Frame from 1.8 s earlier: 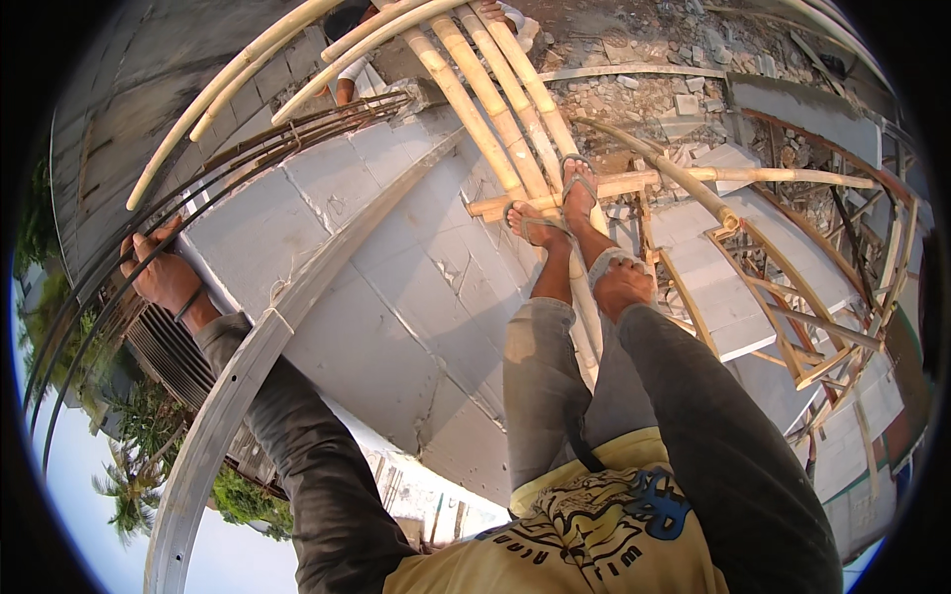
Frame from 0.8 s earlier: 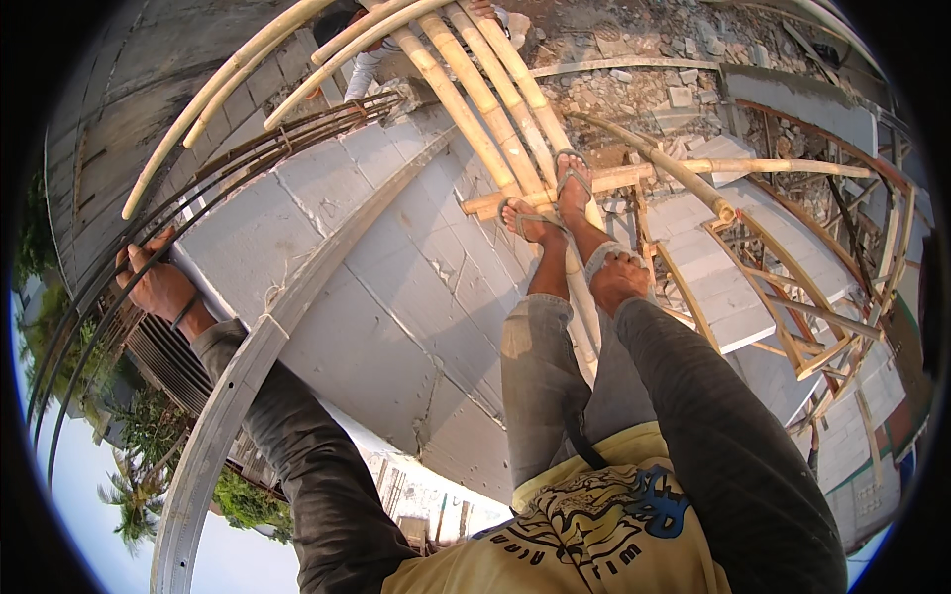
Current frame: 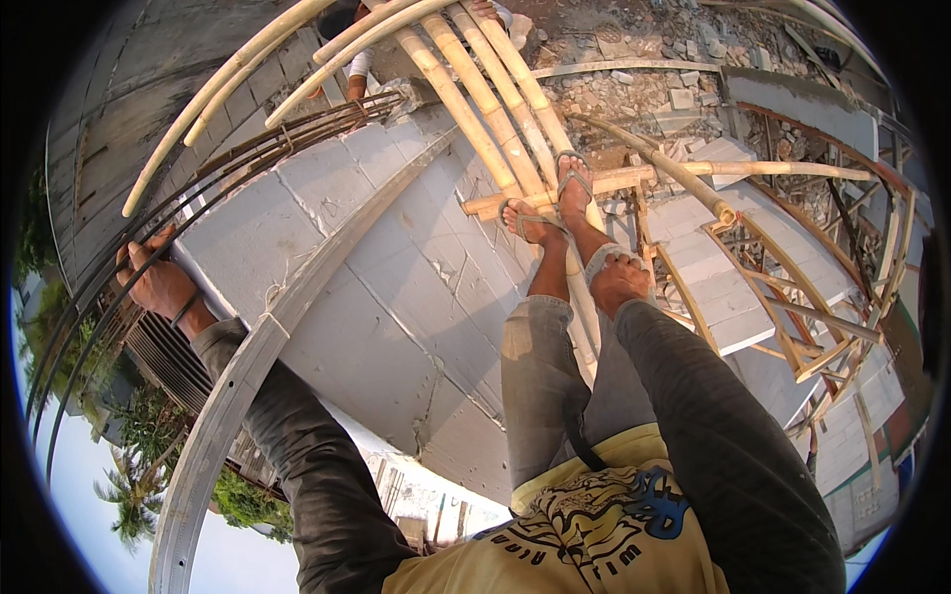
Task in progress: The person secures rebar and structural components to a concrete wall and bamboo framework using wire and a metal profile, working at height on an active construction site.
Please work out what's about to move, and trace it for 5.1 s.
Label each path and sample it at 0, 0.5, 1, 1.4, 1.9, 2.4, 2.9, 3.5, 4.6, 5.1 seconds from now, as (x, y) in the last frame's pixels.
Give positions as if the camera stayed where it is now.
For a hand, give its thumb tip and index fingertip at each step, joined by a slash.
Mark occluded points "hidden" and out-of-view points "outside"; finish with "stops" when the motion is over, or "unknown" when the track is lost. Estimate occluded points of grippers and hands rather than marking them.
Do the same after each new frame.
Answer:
left hand: (134, 245)/(137, 235) (134, 245)/(141, 235) (134, 242)/(140, 233) (140, 235)/(163, 223) (147, 235)/(173, 220) (164, 228)/(162, 219) (179, 197)/(157, 198) (172, 212)/(171, 213) (180, 205)/(174, 200) (182, 198)/(178, 197)
right hand: (609, 274)/(616, 262) (608, 273)/(616, 262) (607, 274)/(616, 261) (602, 278)/(616, 261) (605, 278)/(613, 264) (663, 313)/(660, 307) (720, 353)/(714, 344) (730, 370)/(727, 356) (739, 423)/(738, 403) (721, 419)/(715, 401)

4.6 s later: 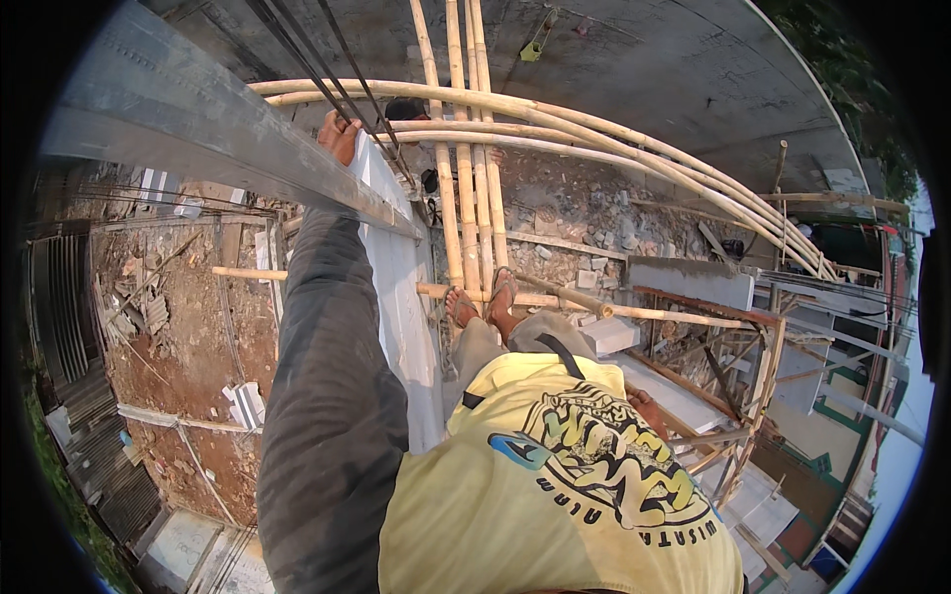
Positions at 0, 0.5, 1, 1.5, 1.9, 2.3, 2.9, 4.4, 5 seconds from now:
left hand: (359, 120)/(350, 115) (359, 119)/(348, 116) (355, 120)/(346, 118) (355, 122)/(345, 112) (350, 121)/(337, 108) (353, 121)/(339, 109) (357, 113)/(336, 103) (317, 228)/(307, 225) (316, 213)/(308, 210)
right hand: (629, 396)/(624, 390) (614, 405)/(606, 400) (610, 413)/(604, 407) (610, 412)/(602, 409) (601, 414)/(594, 410) (597, 418)/(592, 413) (593, 416)/(588, 413) (592, 365)/(584, 362) (634, 302)/(628, 296)

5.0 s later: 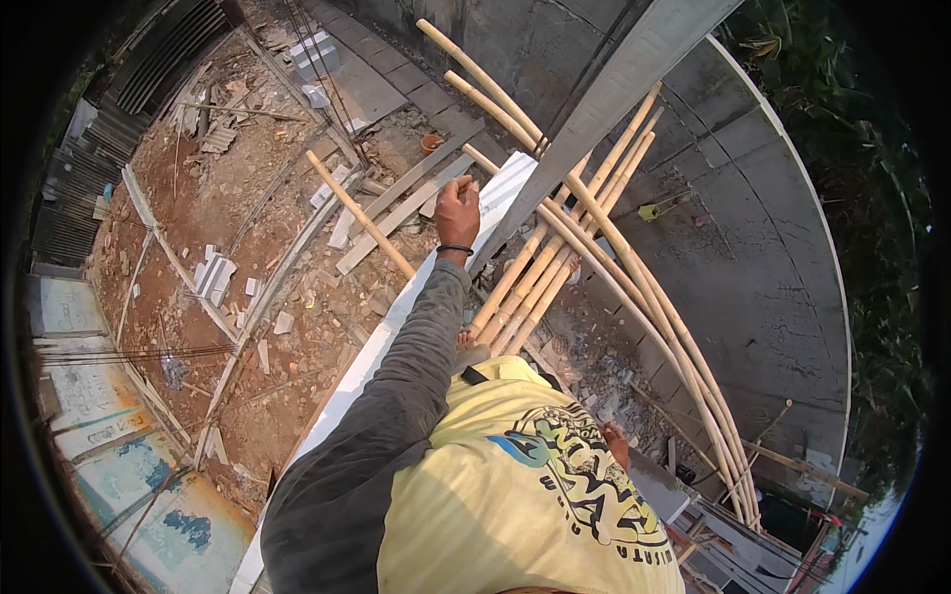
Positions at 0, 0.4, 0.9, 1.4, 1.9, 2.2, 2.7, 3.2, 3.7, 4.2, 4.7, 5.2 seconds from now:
thin white string: (507, 230) (507, 230) (507, 230) (507, 230) (507, 230) (507, 230) (507, 230) (507, 230) (507, 230) (507, 230) (478, 248) (488, 237)
left hand: (474, 185)/(467, 179) (528, 106)/(529, 93) (534, 133)/(528, 131) (523, 144)/(517, 144) (503, 139)/(493, 137) (511, 146)/(509, 144) (401, 243)/(392, 236) (371, 339)/(360, 342) (365, 340)/(357, 346) (369, 333)/(361, 332) (472, 226)/(474, 231) (492, 239)/(485, 238)
right hand: (607, 430)/(604, 424) (562, 450)/(559, 443) (523, 473)/(521, 468) (509, 465)/(505, 460) (512, 465)/(507, 461) (521, 465)/(517, 461) (555, 373)/(549, 366) (525, 286)/(518, 281) (488, 273)/(486, 268) (468, 258)/(469, 258) (489, 259)/(484, 266) (507, 245)/(502, 248)

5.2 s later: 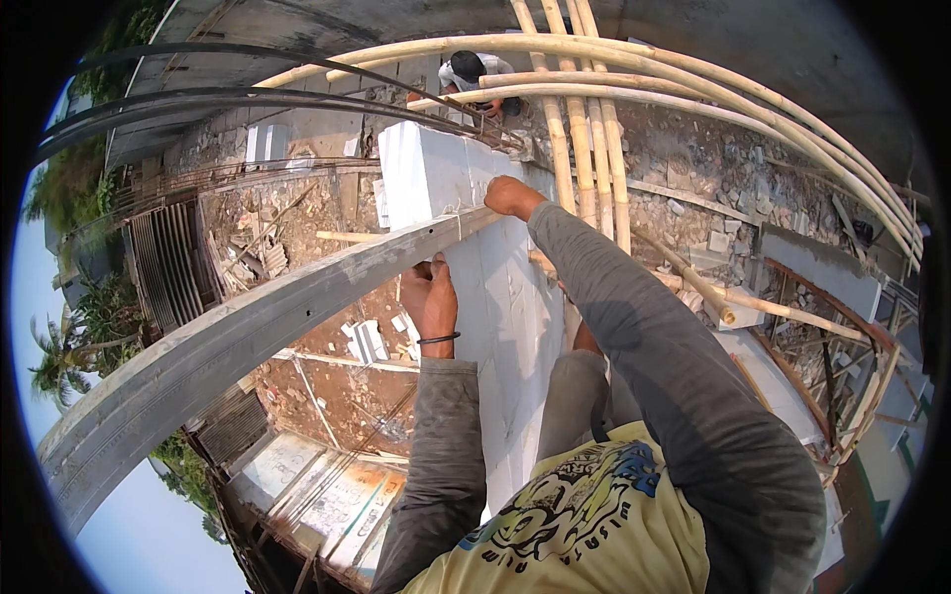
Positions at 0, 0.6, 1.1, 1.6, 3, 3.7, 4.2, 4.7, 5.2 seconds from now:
thin white string: (458, 223) (446, 223) hidden hidden hidden (433, 199) (426, 196) (419, 193) (426, 206)
left hand: (445, 251)/(440, 252) (441, 261)/(445, 260) (448, 238)/(459, 239) (465, 243)/(470, 236) (455, 237)/(461, 235) (398, 231)/(408, 227) (402, 233)/(409, 230) (330, 218)/(344, 218) (324, 199)/(328, 204)
right hand: (496, 194)/(498, 196) (455, 184)/(445, 191) (441, 173)/(435, 175) (442, 160)/(442, 154) (445, 177)/(453, 175) (419, 185)/(429, 188) (360, 181)/(377, 189) (413, 172)/(416, 174) (420, 182)/(420, 188)

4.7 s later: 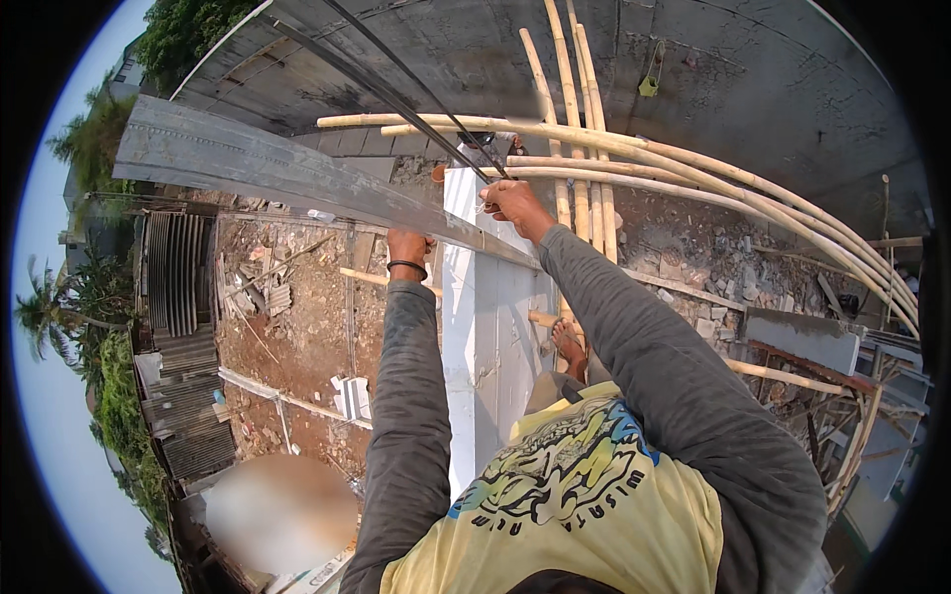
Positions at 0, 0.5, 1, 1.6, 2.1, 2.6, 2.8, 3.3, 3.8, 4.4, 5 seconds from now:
thin white string: (478, 212) (481, 223) (496, 227) (484, 256) (488, 238) (480, 204) (483, 202) (493, 189) (502, 215) (504, 195) (485, 189)
left hand: (417, 210)/(425, 214) (411, 200)/(413, 204) (402, 226)/(403, 232) (463, 243)/(469, 248) (453, 233)/(455, 239) (427, 216)/(429, 224) (435, 222)/(437, 231) (426, 216)/(429, 224) (443, 219)/(442, 239) (420, 240)/(422, 236) (449, 259)/(453, 253)
right hand: (483, 191)/(483, 195) (485, 200)/(483, 206) (504, 202)/(499, 208) (486, 235)/(491, 238) (495, 202)/(496, 210) (471, 175)/(475, 187) (477, 176)/(482, 186) (506, 160)/(502, 171) (502, 174)/(492, 189) (513, 152)/(501, 164) (511, 147)/(502, 154)

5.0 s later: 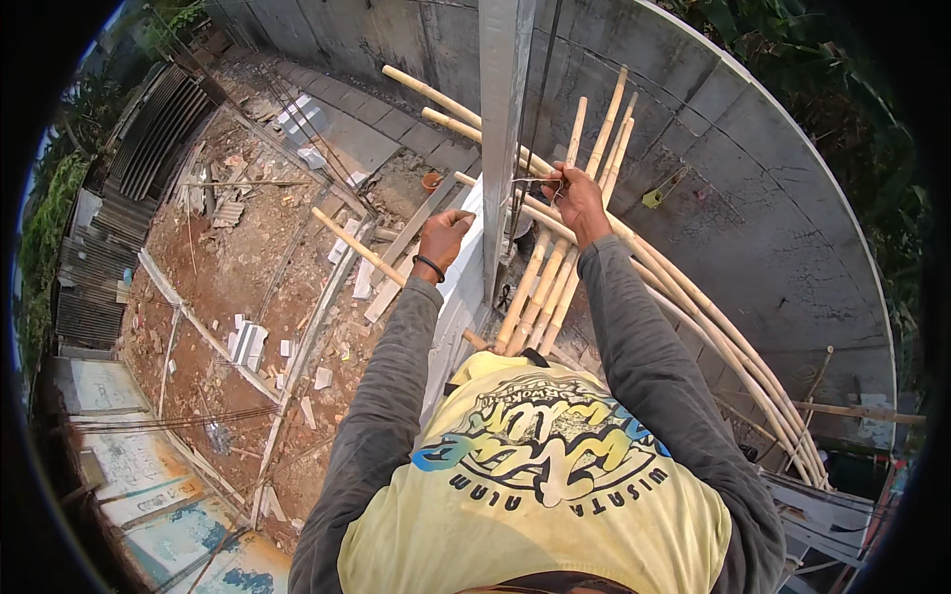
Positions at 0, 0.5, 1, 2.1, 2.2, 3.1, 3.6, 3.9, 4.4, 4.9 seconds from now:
thin white string: (532, 181) (538, 170) (532, 155) (533, 153) (535, 152) (541, 151) (539, 148) (533, 146) (531, 137) (525, 130)
left hand: (473, 218)/(475, 217) (473, 218)/(474, 220) (463, 233)/(464, 234) (518, 143)/(521, 148) (531, 143)/(533, 146) (537, 142)/(538, 144) (535, 139)/(537, 141) (534, 138)/(535, 140) (528, 133)/(534, 135) (525, 134)/(528, 137)
right hand: (568, 164)/(557, 164) (569, 153)/(565, 149) (549, 133)/(544, 130) (548, 130)/(544, 125) (543, 131)/(541, 125) (579, 105)/(572, 103) (577, 95)/(575, 91) (551, 95)/(564, 90) (534, 93)/(537, 82) (527, 95)/(533, 100)

